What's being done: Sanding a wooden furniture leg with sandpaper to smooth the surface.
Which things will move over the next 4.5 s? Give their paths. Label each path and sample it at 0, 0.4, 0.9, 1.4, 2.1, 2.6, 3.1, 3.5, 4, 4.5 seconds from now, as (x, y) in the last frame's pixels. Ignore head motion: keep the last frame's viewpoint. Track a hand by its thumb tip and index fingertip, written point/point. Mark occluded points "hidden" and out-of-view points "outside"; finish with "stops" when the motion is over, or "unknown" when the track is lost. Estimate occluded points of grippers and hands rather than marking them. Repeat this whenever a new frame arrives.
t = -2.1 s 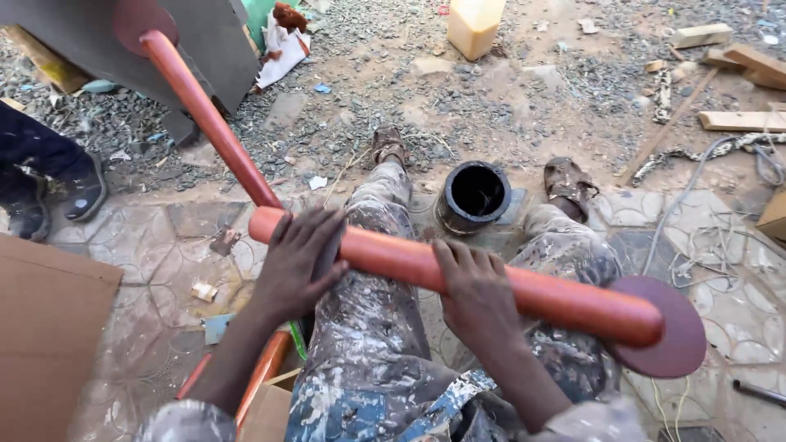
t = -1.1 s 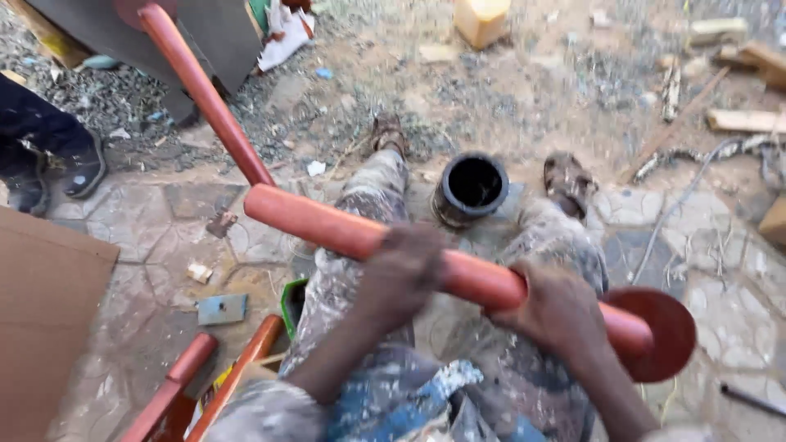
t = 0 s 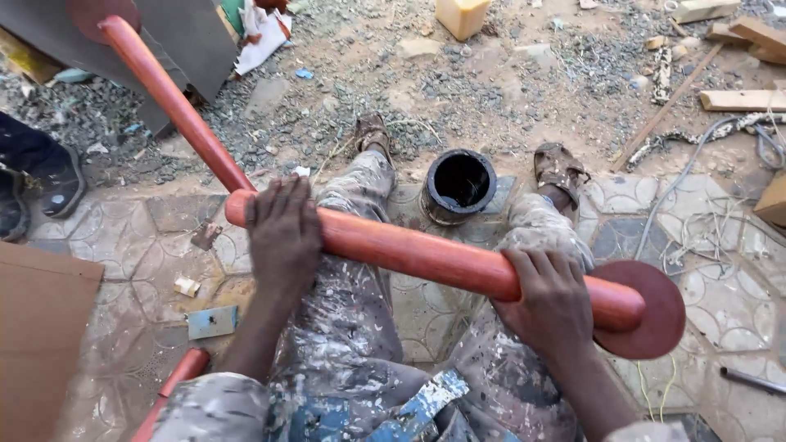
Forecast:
red wooden furniture leg with round disc: (448, 262) (468, 259) (461, 254) (467, 244) (449, 241) (438, 244) (428, 253) (440, 271) (452, 277) (412, 272)
piece of sandpaper: hidden hidden hidden (315, 212) hidden hidden hidden hidden hidden (580, 341)
left hand: (314, 206)/(307, 184) (376, 239)/(386, 197) (349, 220)/(352, 185) (305, 201)/(314, 179) (407, 249)/(405, 212) (398, 246)/(402, 215) (393, 256)/(408, 218) (305, 233)/(290, 194) (455, 283)/(461, 247) (605, 359)/(609, 302)
right hand: (490, 286)/(502, 247) (537, 309)/(525, 259) (507, 290)/(507, 266) (495, 274)/(504, 245) (467, 266)/(480, 245) (465, 271)/(474, 249) (470, 275)/(471, 246) (484, 323)/(507, 258) (611, 344)/(641, 309) (641, 268)/(648, 273)

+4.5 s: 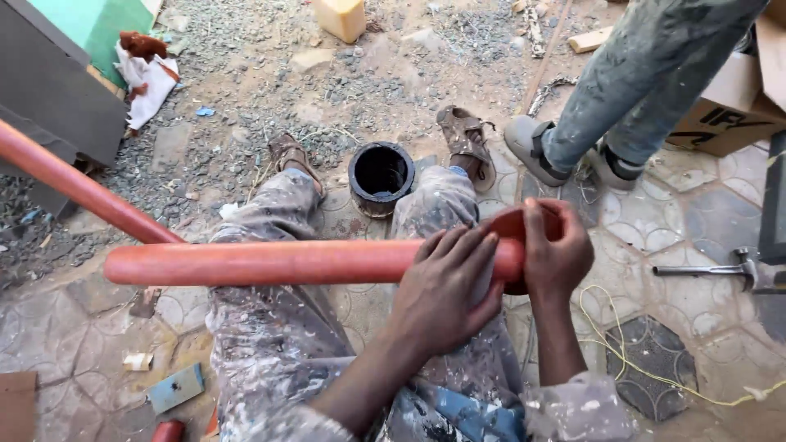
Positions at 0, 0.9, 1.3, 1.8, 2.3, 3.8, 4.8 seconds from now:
red wooden furniture leg with round disc: (338, 262) (325, 267) (320, 267) (329, 262) (330, 265) (346, 268) (330, 248)
piece of sandpaper: (479, 276) (457, 291) (443, 258) (344, 247) hidden (524, 275) (491, 242)
left hand: (501, 286)/(495, 236) (473, 296)/(479, 254) (473, 301)/(487, 256) (383, 284)/(344, 207) (445, 244)/(466, 224) (504, 311)/(528, 264) (494, 275)/(500, 228)
right hand: (527, 202)/(537, 206) (524, 199)/(538, 211) (522, 193)/(528, 201) (538, 195)/(531, 196) (551, 205)/(534, 197) (570, 221)/(533, 224) (528, 208)/(531, 196)

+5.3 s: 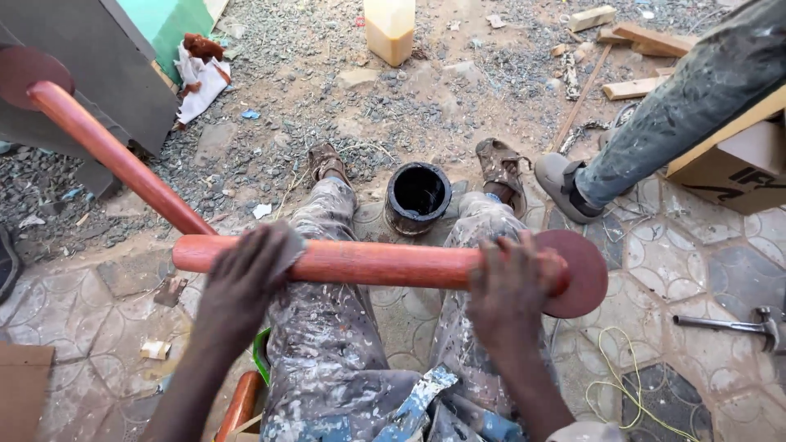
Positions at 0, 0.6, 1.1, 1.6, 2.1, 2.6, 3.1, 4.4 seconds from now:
red wooden furniture leg with round disc: (387, 264) (402, 263) (393, 254) (393, 259) (396, 244) (424, 260) (400, 250) (358, 248)
piece of sandpaper: (282, 249) (308, 258) (514, 242) (435, 241) (353, 239) (418, 265) (558, 248) (494, 242)
left hand: (286, 277)/(284, 236) (295, 257)/(290, 225) (587, 250)/(568, 214) (374, 249)/(367, 229) (379, 266)/(354, 195) (429, 273)/(415, 220) (574, 285)/(582, 224) (498, 270)/(516, 245)
right hand: (475, 258)/(482, 240) (518, 284)/(535, 244) (614, 223)/(588, 220) (512, 237)/(498, 219) (576, 289)/(593, 248) (542, 256)/(538, 240) (594, 234)/(597, 216) (603, 203)/(563, 210)

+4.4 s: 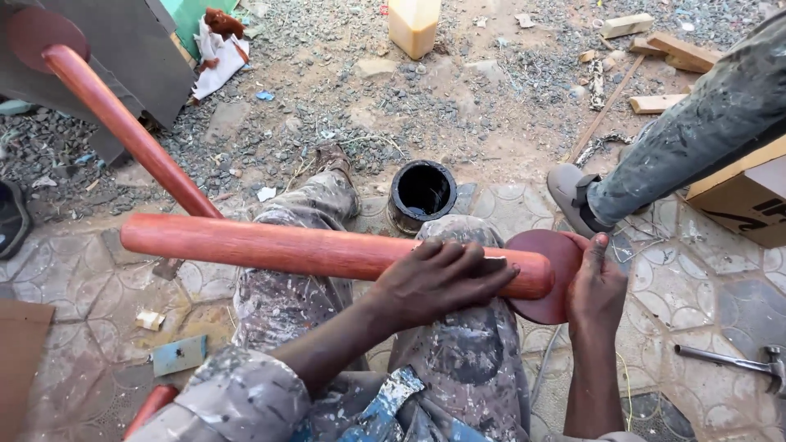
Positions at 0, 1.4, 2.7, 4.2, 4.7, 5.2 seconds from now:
red wooden furniture leg with round disc: (350, 255) (375, 275) (379, 270) (389, 266) (382, 277) (390, 272)
left hand: (487, 294)/(508, 270) (272, 254)/(277, 239) (229, 245)/(220, 232) (221, 258)/(212, 229) (237, 271)/(242, 255) (203, 233)/(201, 215)
right hand: (605, 234)/(563, 235) (395, 294)/(383, 248) (432, 294)/(452, 258) (375, 301)/(388, 236) (370, 308)/(386, 243) (340, 291)/(338, 235)

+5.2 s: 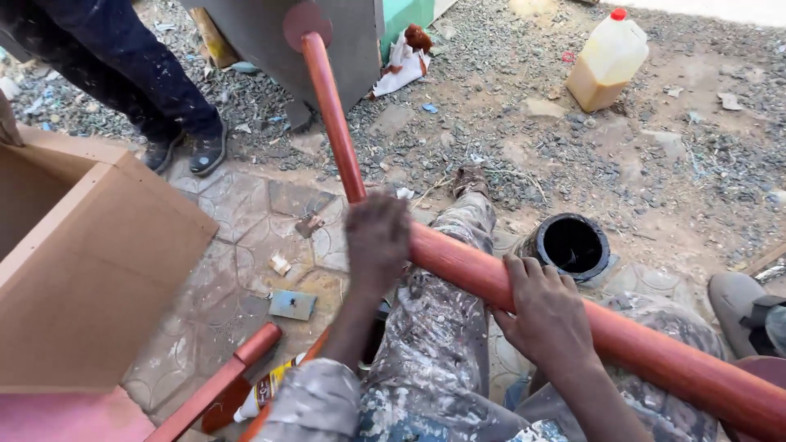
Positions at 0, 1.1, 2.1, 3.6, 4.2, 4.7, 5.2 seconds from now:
red wooden furniture leg with round disc: (559, 309) (517, 298) (524, 284) (489, 282) (474, 260) (473, 287) (515, 256)
left hand: (405, 213)/(404, 197) (394, 218)/(394, 194) (415, 215)/(420, 182) (567, 368)/(573, 309) (544, 319)/(547, 278) (559, 365)/(552, 324) (471, 244)/(463, 215)
right hand: (496, 308)/(513, 255) (522, 325)/(518, 307) (514, 302)/(497, 253) (565, 364)/(579, 303) (550, 319)/(581, 288) (566, 335)/(560, 290) (546, 304)/(576, 252)

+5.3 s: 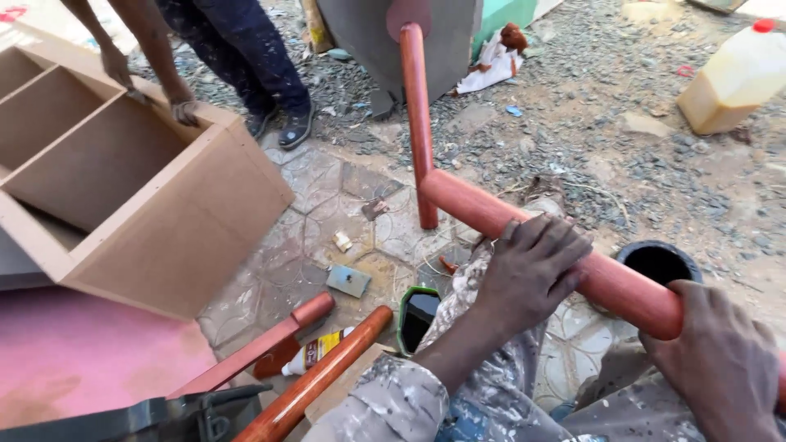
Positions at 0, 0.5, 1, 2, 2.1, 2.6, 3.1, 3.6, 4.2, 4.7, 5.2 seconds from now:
red wooden furniture leg with round disc: (608, 284) (623, 329) (637, 333) (614, 339) (602, 313) (526, 311) (520, 306) (520, 298) (546, 308) (527, 304) (517, 314)
piece of sandpaper: hidden hidden hidden (661, 361) (634, 332) outside (739, 415) (564, 315) (686, 359) (632, 344) (572, 332)
left hand: (583, 274)/(585, 239) (563, 301)/(580, 271) (471, 206)/(473, 177) (670, 402)/(698, 324) (641, 375)/(654, 299) outside (713, 431)/(756, 369) (550, 335)/(573, 299) (716, 399)/(712, 336) (660, 373)/(654, 308) (595, 370)/(578, 286)
right hand: (649, 330)/(685, 288) (608, 361)/(646, 310) (604, 342)/(622, 282) outside outside outside outside outside outside outside outside

